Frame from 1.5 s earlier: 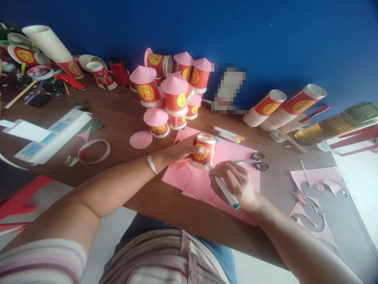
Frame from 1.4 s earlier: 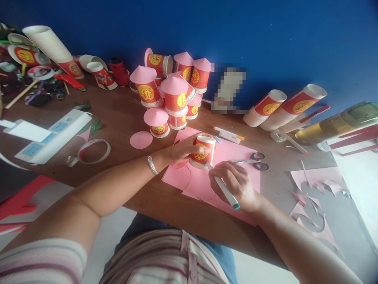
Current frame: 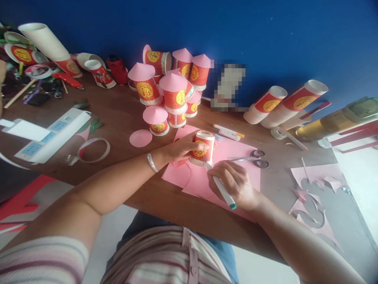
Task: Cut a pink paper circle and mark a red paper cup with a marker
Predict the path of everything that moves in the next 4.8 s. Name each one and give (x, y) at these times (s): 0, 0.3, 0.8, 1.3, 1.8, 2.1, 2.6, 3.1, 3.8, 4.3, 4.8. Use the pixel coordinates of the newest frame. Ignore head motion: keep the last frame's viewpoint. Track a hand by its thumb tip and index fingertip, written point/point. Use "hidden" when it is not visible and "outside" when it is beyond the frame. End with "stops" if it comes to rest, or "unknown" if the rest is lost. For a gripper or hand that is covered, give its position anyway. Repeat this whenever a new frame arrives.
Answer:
white marker with green end: (223, 190) (223, 191) (222, 197) (218, 199) (221, 194) (227, 191) (226, 189) (225, 188) (226, 188) (226, 186) (227, 190)
right hand: (215, 172)/(209, 179) (214, 173)/(209, 180) (210, 180)/(205, 187) (204, 184)/(201, 190) (208, 180)/(203, 186) (213, 173)/(210, 178) (214, 170)/(211, 177) (214, 170)/(211, 176) (215, 170)/(211, 177) (215, 169)/(211, 175) (216, 172)/(211, 178)

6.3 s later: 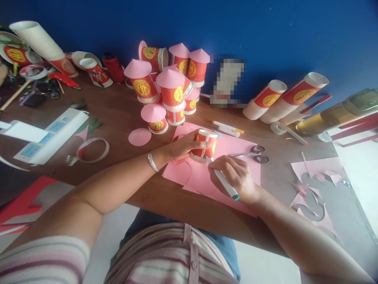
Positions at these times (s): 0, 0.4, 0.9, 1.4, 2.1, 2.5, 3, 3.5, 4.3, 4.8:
white marker with green end: (225, 182) (225, 183) (225, 180) (226, 182) (226, 183) (225, 185) (224, 185) (225, 190) (225, 192) (226, 188)
left hand: (216, 145)/(212, 147) (215, 146)/(212, 144) (217, 147)/(211, 149) (215, 145)/(213, 145) (213, 144)/(214, 142) (215, 145)/(213, 142) (214, 144)/(214, 142) (213, 144)/(214, 141) (213, 142)/(213, 136) (212, 143)/(216, 137)
right hand: (213, 165)/(211, 171) (214, 166)/(211, 172) (214, 164)/(211, 169) (215, 165)/(212, 172) (217, 166)/(212, 171) (216, 168)/(211, 174) (214, 168)/(210, 175) (214, 172)/(209, 179) (212, 174)/(207, 181) (213, 169)/(211, 175)

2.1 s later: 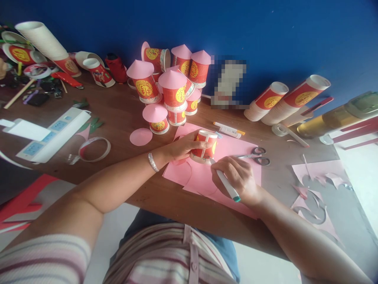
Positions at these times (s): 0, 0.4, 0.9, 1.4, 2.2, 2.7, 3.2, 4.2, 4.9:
white marker with green end: (227, 184) (226, 186) (225, 186) (226, 191) (225, 193) (227, 189) stops
right hand: (217, 167)/(213, 172) (217, 169)/(212, 174) (215, 169)/(211, 175) (214, 173)/(210, 180) (212, 175)/(207, 182) (214, 170)/(211, 176) stops

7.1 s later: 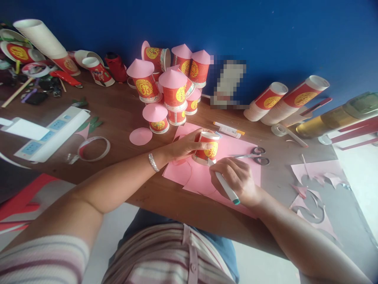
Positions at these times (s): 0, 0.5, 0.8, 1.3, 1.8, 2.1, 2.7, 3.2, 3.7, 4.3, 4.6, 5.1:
white marker with green end: (226, 186) (227, 183) (228, 183) (227, 184) (228, 184) (228, 185) (227, 188) (228, 195) (222, 194) (225, 196) (227, 191) (225, 189)
left hand: (218, 146)/(218, 139) (218, 146)/(218, 138) (215, 145)/(215, 138) (214, 145)/(216, 137) (213, 145)/(215, 137) (214, 145)/(216, 137) (214, 144)/(216, 138) (214, 145)/(216, 137) (211, 139)/(212, 131) (215, 141)/(215, 139) (215, 144)/(218, 140) (216, 145)/(217, 141)
right hand: (216, 168)/(211, 174) (217, 165)/(212, 171) (218, 165)/(214, 171) (217, 167)/(213, 173) (218, 165)/(215, 171) (218, 166)/(215, 173) (216, 169)/(213, 176) (215, 175)/(211, 183) (210, 177)/(206, 185) (212, 178)/(208, 183) (215, 171)/(211, 177) (214, 170)/(211, 176)

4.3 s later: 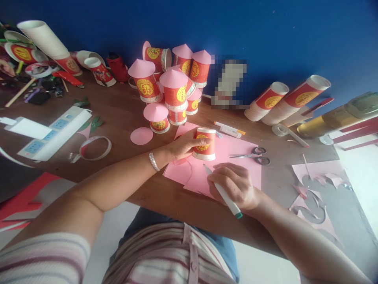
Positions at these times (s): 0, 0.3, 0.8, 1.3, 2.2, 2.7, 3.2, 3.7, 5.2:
white marker with green end: (226, 196) (227, 190) (226, 188) (228, 188) (227, 186) (227, 188) (225, 187) (225, 184) (227, 183)
right hand: (212, 177)/(208, 182) (216, 170)/(211, 176) (215, 170)/(211, 175) (216, 171)/(212, 178) (216, 167)/(213, 174) (216, 169)/(213, 176) (214, 169)/(211, 175) (214, 167)/(210, 172) (218, 166)/(213, 172)

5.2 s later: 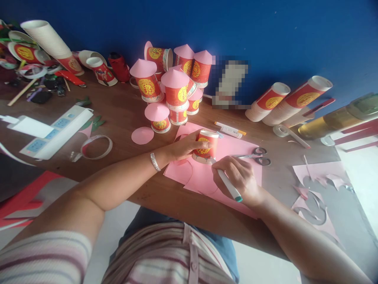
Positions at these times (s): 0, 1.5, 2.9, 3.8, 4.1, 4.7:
white marker with green end: (228, 183) (227, 186) (218, 196) (220, 191) (225, 190) (229, 181)
left hand: (216, 146)/(214, 141) (216, 145)/(215, 140) (214, 138)/(217, 136) stops
right hand: (219, 167)/(214, 172) (217, 168)/(214, 175) (206, 181)/(204, 185) (207, 176)/(204, 182) (212, 174)/(208, 178) (216, 167)/(214, 171)

